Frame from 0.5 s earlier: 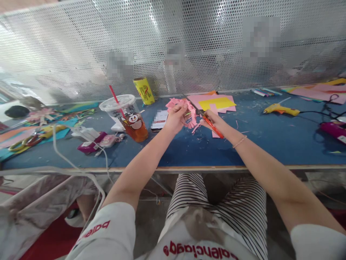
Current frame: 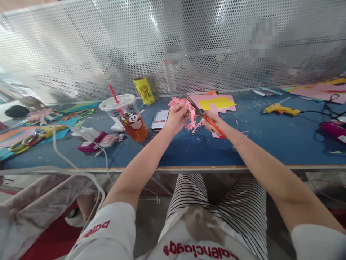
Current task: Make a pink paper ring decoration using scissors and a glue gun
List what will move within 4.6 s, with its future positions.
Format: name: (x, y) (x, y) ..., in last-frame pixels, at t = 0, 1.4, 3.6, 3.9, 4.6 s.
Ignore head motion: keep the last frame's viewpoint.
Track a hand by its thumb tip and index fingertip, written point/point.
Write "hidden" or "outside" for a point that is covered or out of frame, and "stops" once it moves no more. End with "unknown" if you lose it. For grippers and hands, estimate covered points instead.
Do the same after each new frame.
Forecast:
pink fringed paper ring: (184, 113) (185, 114) (189, 119) stops
orange-handled scissors: (204, 116) (202, 117) (206, 112) (206, 112) (211, 109)
left hand: (189, 106)/(186, 108) (189, 106)/(186, 109) (200, 123)/(197, 123) (200, 115)/(197, 119) (197, 113)/(194, 116)
right hand: (200, 121)/(205, 121) (197, 123)/(204, 122) (197, 120)/(205, 114) (198, 120)/(205, 113) (203, 117)/(209, 112)

